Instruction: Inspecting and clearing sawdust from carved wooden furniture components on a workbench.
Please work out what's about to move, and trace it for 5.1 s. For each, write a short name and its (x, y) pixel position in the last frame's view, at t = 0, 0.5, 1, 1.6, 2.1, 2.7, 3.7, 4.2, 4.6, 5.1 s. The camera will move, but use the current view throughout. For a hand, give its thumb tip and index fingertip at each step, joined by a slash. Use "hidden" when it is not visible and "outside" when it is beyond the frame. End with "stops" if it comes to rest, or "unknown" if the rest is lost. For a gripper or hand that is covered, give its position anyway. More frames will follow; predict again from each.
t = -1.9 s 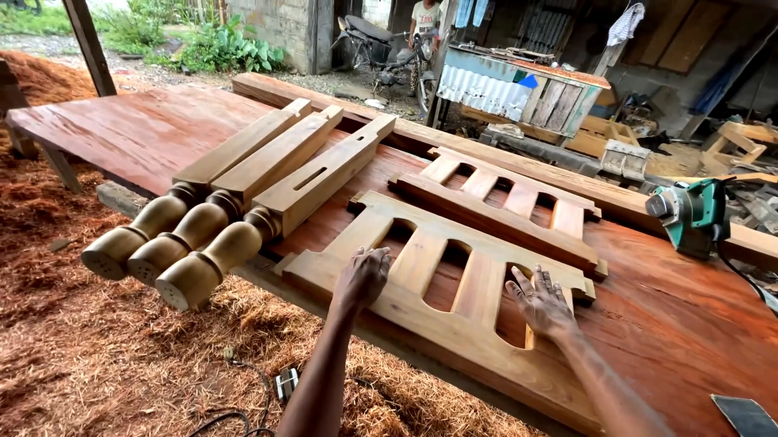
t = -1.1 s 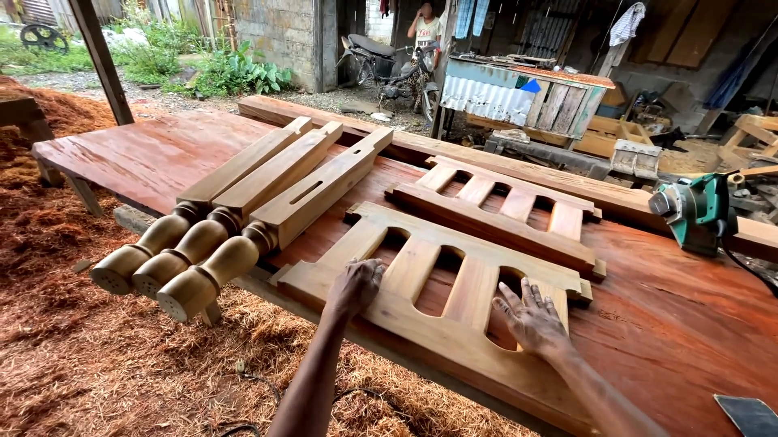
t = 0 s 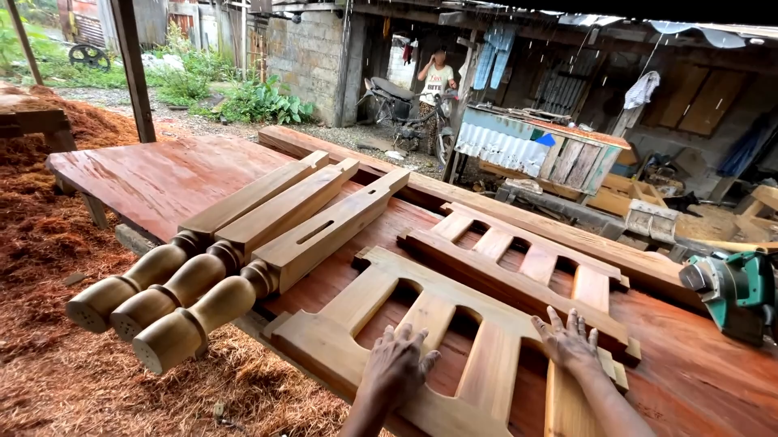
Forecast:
right hand: (539, 332)/(536, 313) (529, 362)/(537, 334) (529, 370)/(538, 340) (540, 318)/(558, 301) (531, 417)/(512, 389) (541, 313)/(564, 299) (526, 372)/(541, 342) (535, 313)/(557, 297) (536, 314)/(554, 299) (545, 381)/(528, 353)

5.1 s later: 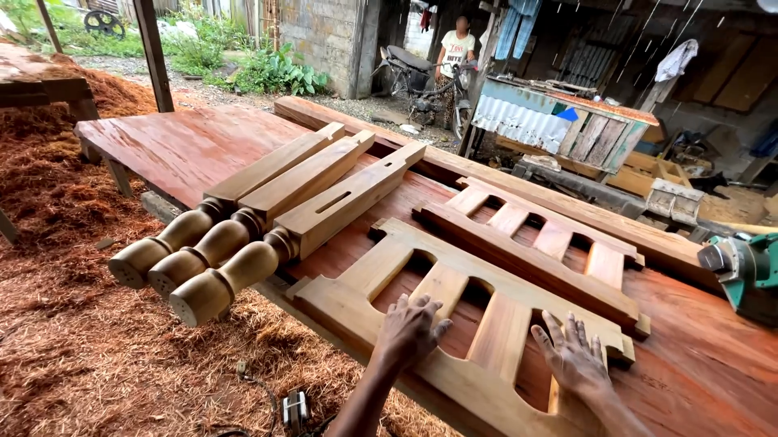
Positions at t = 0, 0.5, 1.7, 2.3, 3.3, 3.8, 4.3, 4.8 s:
left hand: (449, 321)/(437, 304) (452, 318)/(438, 295) (453, 325)/(438, 308) (456, 325)/(442, 300) (461, 332)/(444, 313) (459, 324)/(446, 303) (454, 313)/(440, 295) (455, 325)/(441, 310)
right hand: (546, 351)/(531, 325) (543, 291)/(561, 275) (537, 364)/(520, 335) (541, 282)/(560, 266) (528, 362)/(528, 324) (547, 280)/(570, 267) (548, 279)/(569, 268) (554, 378)/(535, 341)

